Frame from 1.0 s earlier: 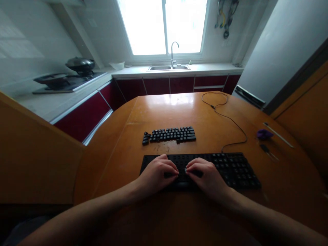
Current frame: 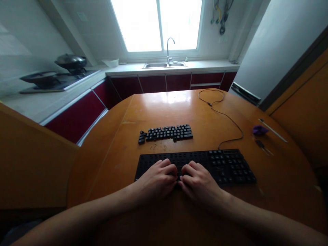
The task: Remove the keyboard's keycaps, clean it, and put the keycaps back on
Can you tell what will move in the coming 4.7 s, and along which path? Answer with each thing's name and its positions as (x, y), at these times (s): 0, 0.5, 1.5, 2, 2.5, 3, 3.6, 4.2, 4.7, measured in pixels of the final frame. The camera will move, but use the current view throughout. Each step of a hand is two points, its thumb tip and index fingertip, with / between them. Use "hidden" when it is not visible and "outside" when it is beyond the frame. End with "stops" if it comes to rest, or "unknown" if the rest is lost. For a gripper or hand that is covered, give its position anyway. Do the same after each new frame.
small black keycap: (175, 140) (175, 140) (185, 169) (188, 176) (188, 175) (188, 176) hidden hidden hidden
small black keycap: hidden hidden (186, 155) (191, 175) (191, 175) (191, 176) hidden hidden hidden
small black keycap: hidden hidden hidden hidden hidden hidden hidden (182, 138) (189, 152)
left hand: (175, 182)/(174, 185) (174, 143)/(175, 144) (183, 169)/(185, 168) (187, 177)/(187, 180) (187, 177)/(186, 181) (186, 179)/(187, 181) (180, 147)/(182, 144) (182, 139)/(183, 140) (189, 152)/(191, 155)
right hand: (180, 182)/(183, 186) (184, 144)/(181, 145) (188, 155)/(186, 156) (194, 175)/(193, 180) (193, 175)/(193, 181) (192, 179)/(194, 182) (195, 154)/(193, 155) (191, 136)/(190, 139) (191, 139)/(190, 141)

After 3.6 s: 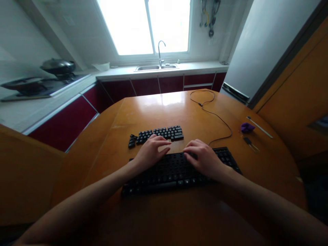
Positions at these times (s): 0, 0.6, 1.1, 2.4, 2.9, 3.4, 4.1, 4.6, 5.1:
small black keycap: hidden (173, 141) (178, 154) (187, 177) (185, 176) (186, 176) hidden hidden hidden
long black Shift keycap: (179, 138) (178, 139) (178, 140) (193, 175) (192, 175) (192, 175) (194, 175) (194, 175) hidden
left hand: (170, 150)/(172, 147) (173, 141)/(174, 142) (179, 155)/(181, 157) (187, 179)/(188, 183) (185, 178)/(187, 180) (187, 178)/(187, 182) (182, 174)/(182, 177) (131, 136)/(134, 137) (131, 148)/(132, 146)
right hand: (184, 156)/(182, 157) (181, 138)/(181, 141) (181, 141)/(181, 143) (199, 177)/(201, 182) (199, 179)/(201, 183) (199, 178)/(200, 183) (193, 213)/(204, 211) (200, 180)/(203, 187) (170, 157)/(166, 158)

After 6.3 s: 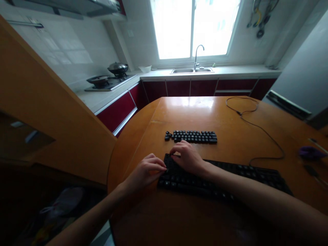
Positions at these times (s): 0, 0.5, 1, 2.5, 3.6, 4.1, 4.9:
small black keycap: (171, 155) (171, 171) (171, 172) hidden hidden hidden hidden
small black keycap: hidden hidden hidden (175, 148) (177, 173) hidden hidden
small black keycap: hidden hidden hidden (180, 147) (181, 174) hidden hidden
left hand: (164, 172)/(168, 173) (163, 173)/(168, 174) (162, 175)/(168, 174) (176, 149)/(176, 150) (176, 174)/(176, 179) (180, 158)/(181, 160) (183, 142)/(183, 144)
right hand: (172, 155)/(170, 155) (173, 172)/(172, 175) (172, 174)/(173, 177) (182, 148)/(180, 150) (181, 178)/(184, 182) (182, 172)/(184, 175) (186, 141)/(186, 143)

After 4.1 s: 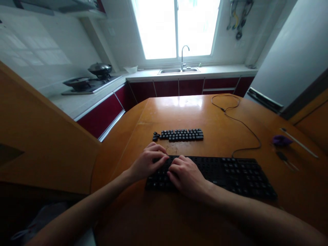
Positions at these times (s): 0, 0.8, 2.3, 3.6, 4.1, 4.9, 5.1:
small black keycap: hidden (170, 141) (174, 173) hidden hidden hidden hidden
small black keycap: hidden (173, 141) (178, 173) hidden hidden hidden hidden
small black keycap: hidden hidden hidden hidden (177, 139) (181, 152) (184, 169)
small black keycap: hidden hidden hidden hidden (180, 139) (187, 152) (190, 169)
left hand: (166, 158)/(168, 160) (171, 142)/(171, 143) (173, 175)/(174, 178) (166, 152)/(168, 148) (177, 139)/(178, 140) (180, 152)/(181, 152) (183, 171)/(185, 173)
right hand: (169, 171)/(172, 174) (174, 140)/(174, 143) (179, 174)/(178, 178) (192, 153)/(189, 154) (182, 140)/(181, 141) (189, 154)/(187, 156) (193, 171)/(191, 173)

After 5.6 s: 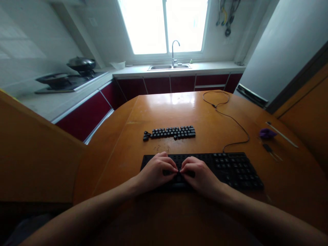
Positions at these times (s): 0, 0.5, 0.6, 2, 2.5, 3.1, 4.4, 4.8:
small black keycap: hidden hidden hidden (178, 152) (187, 171) (188, 173) hidden hidden
small black keycap: hidden hidden hidden (189, 148) (191, 170) (191, 173) hidden hidden
left hand: (176, 174)/(177, 177) (176, 177)/(178, 179) (175, 178)/(177, 181) (177, 154)/(179, 154) (186, 173)/(188, 175) (187, 175)/(186, 179) (187, 174)/(191, 173) (188, 174)/(191, 174)
right hand: (184, 174)/(181, 177) (183, 175)/(182, 180) (183, 178)/(183, 182) (190, 150)/(190, 150) (193, 172)/(191, 176) (193, 174)/(195, 179) (180, 135)/(179, 135) (181, 136)/(179, 136)

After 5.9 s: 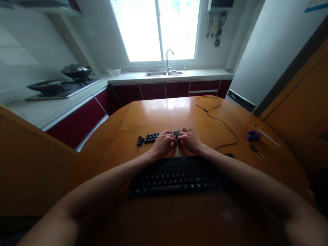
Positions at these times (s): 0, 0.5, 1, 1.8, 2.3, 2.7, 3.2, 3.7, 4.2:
small black keycap: (175, 141) (187, 171) (189, 174) (189, 175) hidden hidden hidden hidden hidden
small black keycap: (178, 141) (187, 157) (192, 172) (192, 174) hidden hidden hidden hidden hidden
wide black Enter keycap: (184, 139) (184, 139) (184, 139) (184, 139) (184, 139) (183, 140) (188, 153) (198, 173) (197, 174)
left hand: (176, 142)/(177, 145) (187, 173)/(188, 175) (188, 175)/(190, 178) (189, 178)/(188, 182) (188, 176)/(190, 178) (188, 176)/(190, 179) (188, 177)/(193, 176) stops
right hand: (178, 141)/(179, 143) (189, 157)/(188, 159) (194, 174)/(193, 176) (194, 177)/(196, 181) (190, 144)/(187, 144) (185, 141)/(184, 142) (190, 154)/(188, 155) (203, 173)/(200, 176) (204, 177)/(201, 178)

